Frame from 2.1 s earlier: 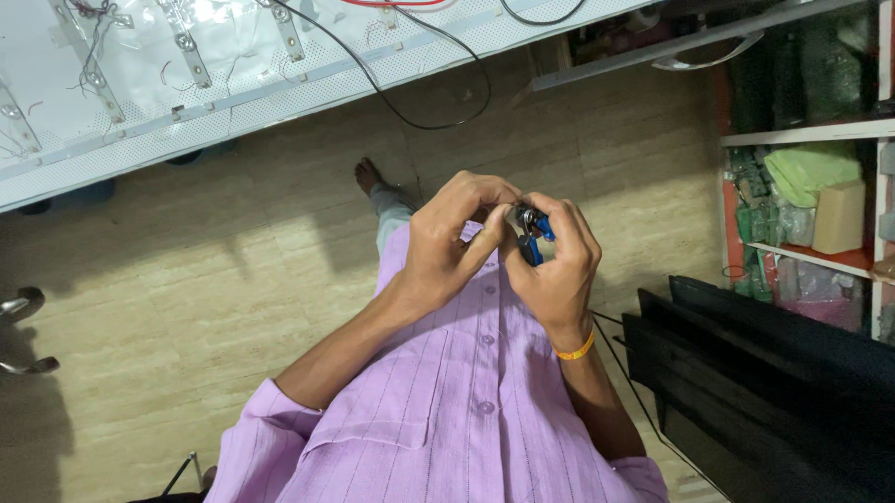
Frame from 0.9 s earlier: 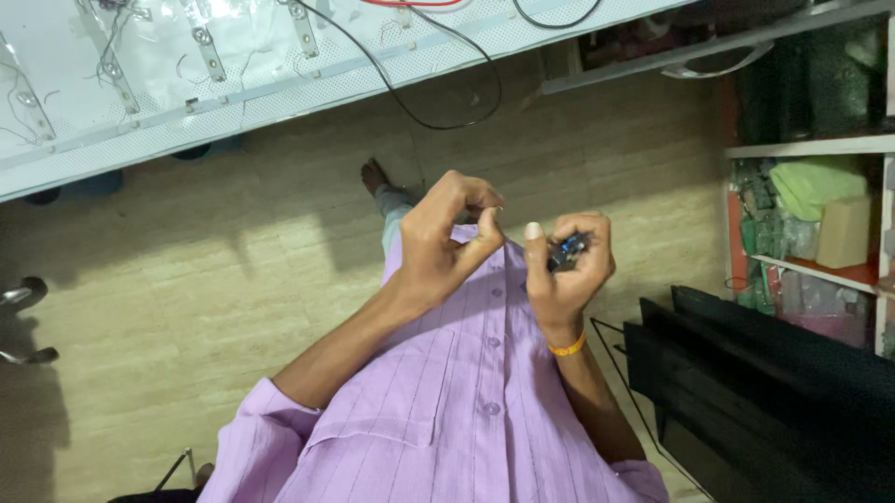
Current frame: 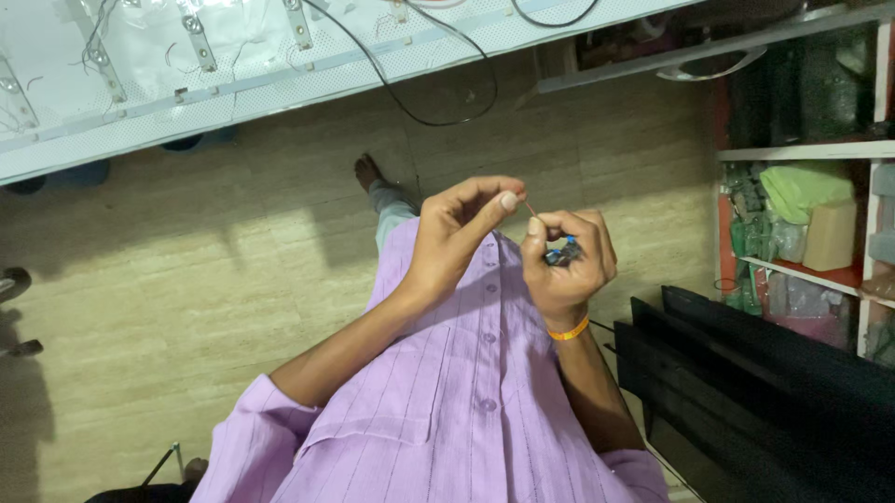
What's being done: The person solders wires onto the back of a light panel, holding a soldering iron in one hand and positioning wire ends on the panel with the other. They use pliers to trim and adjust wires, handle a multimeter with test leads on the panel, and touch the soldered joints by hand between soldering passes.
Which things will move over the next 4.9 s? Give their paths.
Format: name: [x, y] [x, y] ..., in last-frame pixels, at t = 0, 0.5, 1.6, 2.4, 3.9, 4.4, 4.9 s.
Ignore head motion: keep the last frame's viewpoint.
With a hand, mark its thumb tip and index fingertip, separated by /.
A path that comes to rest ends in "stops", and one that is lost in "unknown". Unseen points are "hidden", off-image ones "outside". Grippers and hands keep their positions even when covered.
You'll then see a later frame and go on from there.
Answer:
blue-handled cutting pliers: [562, 251] [530, 264] [530, 237] [549, 263] [291, 11] stops
short thin wire piece: [530, 208] hidden hidden [500, 234] hidden hidden hidden
left hand: [508, 202]/[516, 193] [497, 197]/[498, 190] [501, 216]/[502, 207] [478, 225]/[468, 222] outside outside outside
right hand: [538, 214]/[549, 215] [528, 253]/[523, 233] [507, 225]/[521, 205] [528, 234]/[548, 249] outside outside outside

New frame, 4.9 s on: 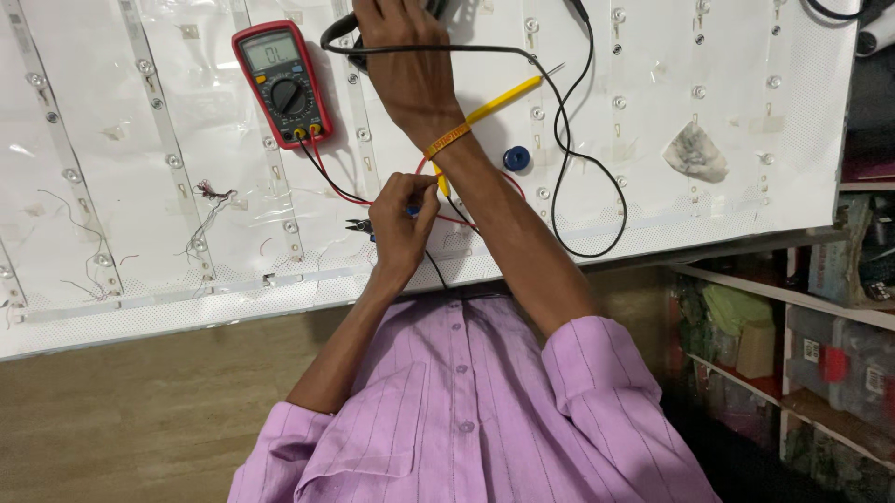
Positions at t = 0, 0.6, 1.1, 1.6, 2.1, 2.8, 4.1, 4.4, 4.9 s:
green-handled soldering iron: [350, 24] [574, 211] [554, 218] [551, 210] [537, 232] [503, 233] [502, 232] [503, 231] [675, 308]
short thin wire piece: hidden hidden hidden [499, 226] [485, 186] [488, 184] [488, 185] [489, 184] hidden
left hand: [434, 187]/[432, 180] [477, 194]/[474, 187] [480, 208]/[477, 201] [484, 234]/[486, 226] [475, 193]/[474, 183] [480, 186]/[477, 179] [481, 189]/[478, 184] [480, 189]/[477, 185] [477, 203]/[475, 195]
right hand: [366, 17]/outside [571, 263]/[577, 229] [513, 246]/[529, 242] [509, 245]/[534, 245] [528, 259]/[543, 234] [499, 249]/[514, 242] [498, 249]/[509, 241] [499, 249]/[509, 241] [669, 321]/[688, 319]

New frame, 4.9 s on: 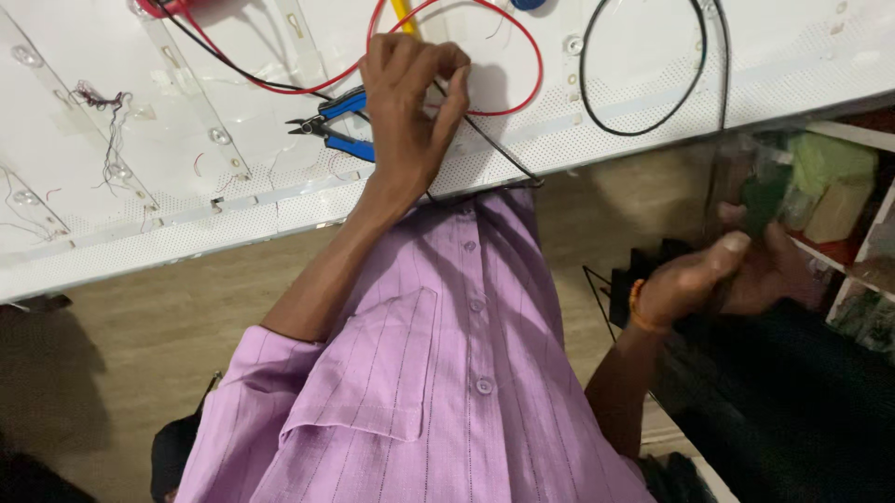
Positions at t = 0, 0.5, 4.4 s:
green-handled soldering iron: [755, 217] hidden [579, 179]
left hand: [466, 75]/[460, 63] [526, 109]/[527, 97] unknown
right hand: [741, 237]/[770, 231] outside [567, 186]/[588, 180]

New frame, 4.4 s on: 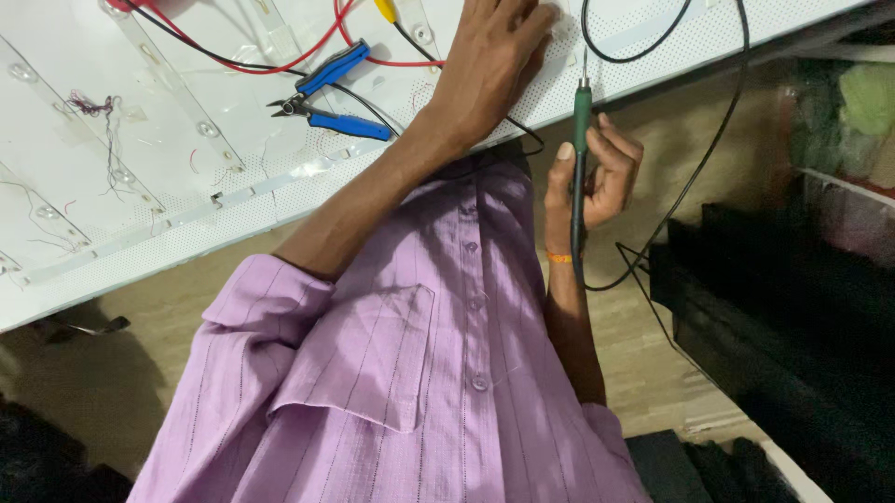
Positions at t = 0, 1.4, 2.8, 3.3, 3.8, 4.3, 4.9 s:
green-handled soldering iron: [582, 129] [582, 91] [473, 113] [393, 132] [462, 30] outside outside
bundle of thin wires with white connector: [98, 112] [98, 112] [98, 112] [115, 103] [53, 146] [299, 163] [225, 212]
right hand: [569, 138]/[591, 128] [584, 113]/[604, 92] [496, 125]/[512, 108] [422, 147]/[428, 127] [488, 48]/[512, 19] outside outside

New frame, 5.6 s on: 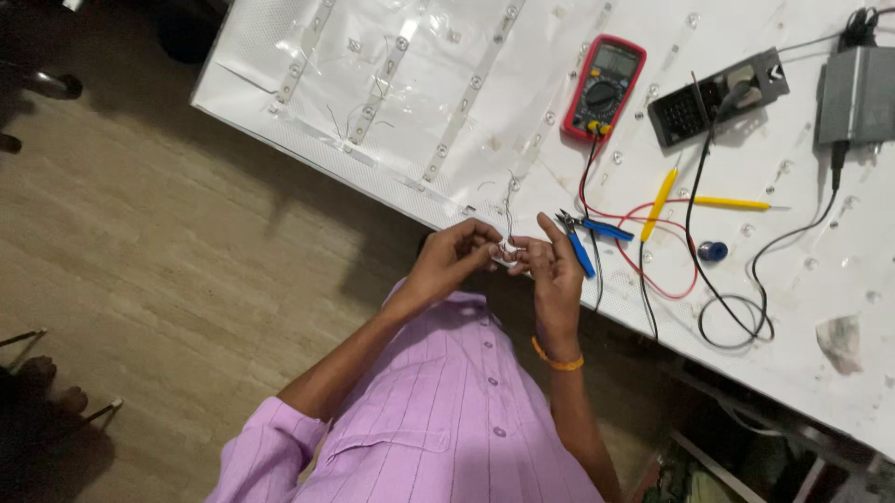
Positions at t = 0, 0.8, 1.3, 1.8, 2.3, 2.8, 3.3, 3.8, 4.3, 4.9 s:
bundle of thin wires with white connector: [506, 251] [639, 368] [683, 415] [724, 427] [707, 443] [607, 401] [624, 402] [617, 396] [624, 414] [613, 402]
left hand: [492, 249]/[497, 241] [570, 319]/[575, 311] [689, 385]/[694, 375] [721, 408]/[727, 391] [709, 439]/[694, 436] [602, 397]/[590, 395] [589, 388]/[581, 380] [588, 369]/[578, 376] [578, 358]/[570, 369] [564, 371]/[560, 363]
right hand: [535, 245]/[540, 216] [727, 406]/[728, 402] [639, 491]/[625, 483] [705, 436]/[707, 427] [715, 446]/[702, 442] [608, 423]/[611, 415] [641, 409]/[645, 408] [646, 407]/[658, 407] [666, 436]/[663, 418] [661, 432]/[664, 423]

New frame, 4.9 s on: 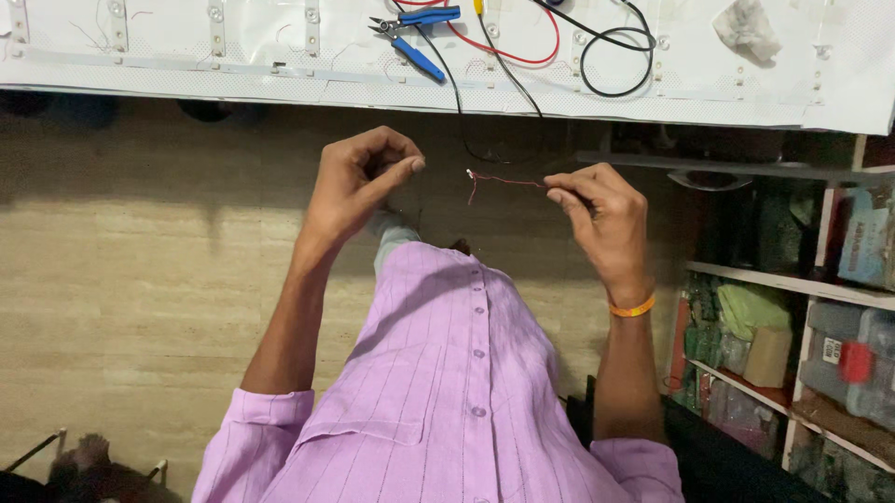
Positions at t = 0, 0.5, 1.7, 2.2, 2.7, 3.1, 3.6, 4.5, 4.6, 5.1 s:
bundle of thin wires with white connector: [489, 180] [508, 220] [502, 191] [436, 145] [374, 60] [341, 23] outside outside outside outside
left hand: [416, 167]/[412, 164] [497, 204]/[492, 153] [438, 204]/[442, 207] [366, 158]/[371, 163] [315, 87]/[317, 96] [306, 3]/outside outside outside outside outside
right hand: [557, 189]/[555, 177] [537, 181]/[537, 172] [564, 176]/[562, 171] [504, 128]/[502, 123] [440, 32]/[441, 32] [363, 17]/[365, 11] [370, 14]/[371, 21] outside outside outside

